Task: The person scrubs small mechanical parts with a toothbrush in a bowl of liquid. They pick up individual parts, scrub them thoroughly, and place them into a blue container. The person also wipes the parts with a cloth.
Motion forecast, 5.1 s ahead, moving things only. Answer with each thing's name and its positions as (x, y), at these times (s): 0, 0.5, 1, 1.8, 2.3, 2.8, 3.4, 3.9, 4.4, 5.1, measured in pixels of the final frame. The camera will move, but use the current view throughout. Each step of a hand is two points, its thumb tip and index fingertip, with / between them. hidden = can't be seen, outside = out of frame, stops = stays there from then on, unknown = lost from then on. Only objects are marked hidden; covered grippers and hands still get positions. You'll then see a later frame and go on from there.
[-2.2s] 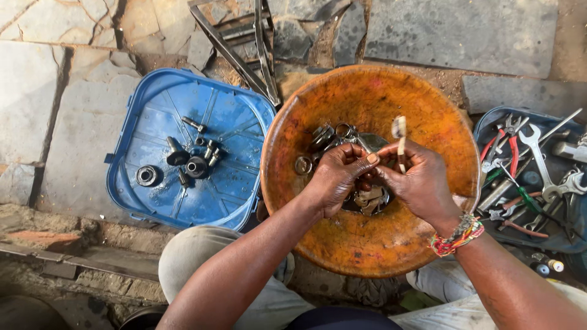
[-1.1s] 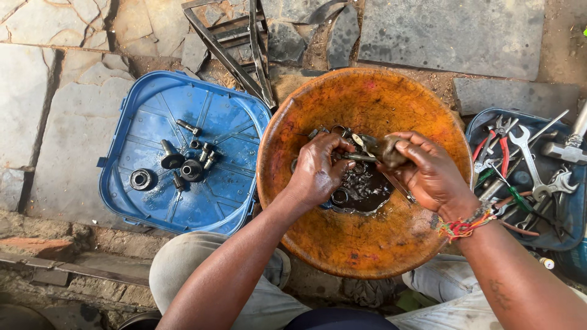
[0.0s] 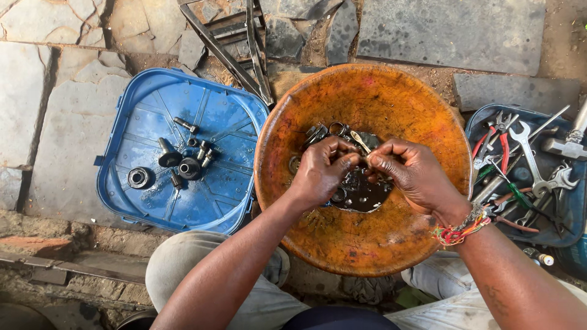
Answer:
cream toothbrush: (365, 147) (365, 147) (365, 147) (365, 147) (365, 147) (365, 147) (365, 147) (365, 147) (365, 147) (370, 163)
steel bolt: (363, 160) (365, 161) (364, 160) (347, 149) (352, 147) (353, 154) (350, 149) (358, 163) (348, 154) (343, 147)
small dirty brown cloth: (379, 163) (376, 164) (374, 163) (364, 207) (386, 153) (390, 154) (386, 164) (375, 169) (371, 168) (356, 213)
left hand: (355, 157)/(353, 159) (359, 158)/(351, 173) (358, 155)/(352, 169) (345, 141)/(350, 130) (360, 167)/(362, 132) (358, 170)/(361, 146) (358, 166)/(359, 139) (351, 181)/(361, 155) (352, 157)/(358, 155) (347, 149)/(348, 140)
right hand: (371, 159)/(366, 158) (371, 175)/(370, 168) (367, 172)/(367, 160) (371, 200)/(361, 194) (379, 163)/(370, 141) (376, 155)/(378, 154) (381, 175)/(373, 160) (365, 176)/(366, 165) (370, 160)/(375, 158) (374, 176)/(380, 166)

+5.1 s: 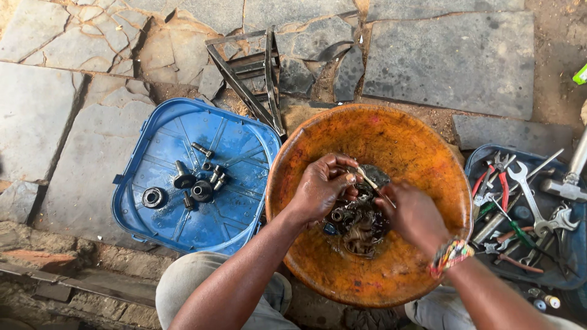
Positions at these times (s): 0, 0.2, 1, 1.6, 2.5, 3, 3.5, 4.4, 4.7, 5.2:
cream toothbrush: (375, 187) (373, 186) (373, 182) (387, 174) (369, 182) (385, 177) (390, 177) (394, 181) (386, 186) (381, 174)
steel bolt: (349, 173) (349, 174) (350, 182) (350, 178) (354, 188) (349, 189) (353, 183) (348, 187) (351, 183) (350, 182)
right hand: (377, 202)/(383, 193) (381, 205)/(386, 187) (385, 189)/(385, 187) (396, 180)/(392, 174) (384, 187)/(382, 182) (396, 179)/(397, 177) (400, 186)/(397, 182) (401, 179)/(405, 175) (397, 189)/(395, 186) (391, 180)/(390, 174)

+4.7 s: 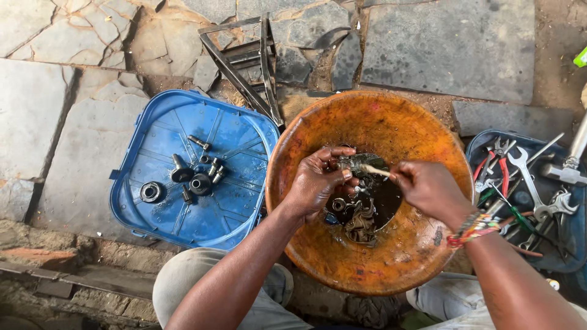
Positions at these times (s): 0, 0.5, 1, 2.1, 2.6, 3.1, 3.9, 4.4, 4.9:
cream toothbrush: (383, 173) (378, 161) (368, 164) (384, 164) (369, 165) (381, 163) (372, 164) (384, 169) (370, 163)
left hand: (351, 170)/(353, 153) (346, 168)/(351, 151) (344, 168)/(348, 153) (346, 167)/(351, 151) (342, 167)/(350, 153) (349, 173)/(348, 152) (344, 171)/(343, 149) (345, 166)/(346, 140) (352, 173)/(349, 151)
right hand: (395, 176)/(393, 173) (388, 167)/(387, 161) (381, 172)/(383, 167) (389, 166)/(391, 165) (384, 174)/(384, 169) (388, 173)/(388, 169) (384, 171)/(384, 166) (394, 173)/(397, 171) (385, 169)/(383, 164)

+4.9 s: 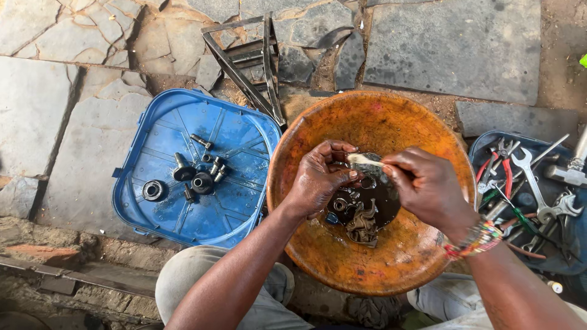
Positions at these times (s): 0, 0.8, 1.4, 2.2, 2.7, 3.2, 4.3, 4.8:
cream toothbrush: (375, 163) (389, 162) (370, 165) (393, 165) (366, 165) (395, 162) (377, 177) (385, 172)
left hand: (357, 173)/(354, 151) (350, 169)/(349, 151) (354, 171)/(353, 153) (350, 170)/(354, 149) (353, 173)/(356, 153) (350, 171)/(356, 149) (344, 166)/(350, 159) (346, 167)/(349, 160)
right hand: (389, 170)/(388, 164) (400, 166)/(401, 164) (384, 171)/(383, 168) (401, 170)/(404, 167) (380, 170)/(379, 165) (404, 168)/(406, 167) (391, 178)/(390, 177) (393, 173)/(393, 173)

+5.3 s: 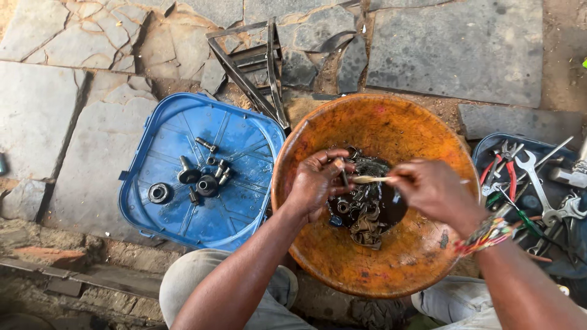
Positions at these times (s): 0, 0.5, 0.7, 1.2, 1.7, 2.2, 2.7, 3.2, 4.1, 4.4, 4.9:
cream toothbrush: (382, 180) (387, 180) (370, 183) (380, 196) (367, 186) (402, 186) (370, 187) (399, 180) (382, 184) (391, 200) (382, 178)
left hand: (341, 162)/(347, 154) (347, 167)/(347, 163) (347, 166)/(344, 165) (343, 164)/(347, 160) (346, 165)/(351, 165) (348, 167)/(341, 170) (353, 166)/(342, 172) (351, 167)/(339, 171) (344, 163)/(350, 162) (337, 157)/(340, 155) (340, 161)/(344, 166)
right hand: (393, 181)/(394, 183) (391, 180)/(391, 176) (386, 183)/(386, 183) (390, 196)/(391, 195) (382, 186)/(381, 185) (412, 182)/(419, 189) (380, 188)/(381, 185) (412, 182)/(413, 184) (386, 183)/(388, 181) (401, 197)/(404, 201) (389, 181)/(387, 180)

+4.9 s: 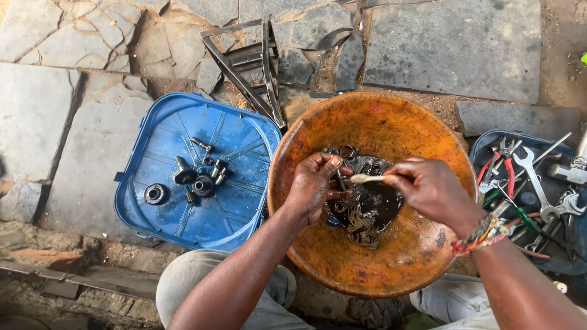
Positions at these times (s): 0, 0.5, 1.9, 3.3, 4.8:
cream toothbrush: (378, 178) (366, 185) (381, 180) (389, 201) (377, 188)
steel bolt: (340, 180) (345, 178) (336, 180) (334, 165) (339, 180)
left hand: (336, 161)/(340, 166) (340, 165)/(348, 167) (332, 161)/(346, 167) (345, 167)/(337, 153) (339, 165)/(344, 160)
right hand: (385, 181)/(383, 179) (377, 184)/(379, 181) (382, 178)/(383, 178) (400, 197)/(406, 201) (387, 189)/(388, 188)

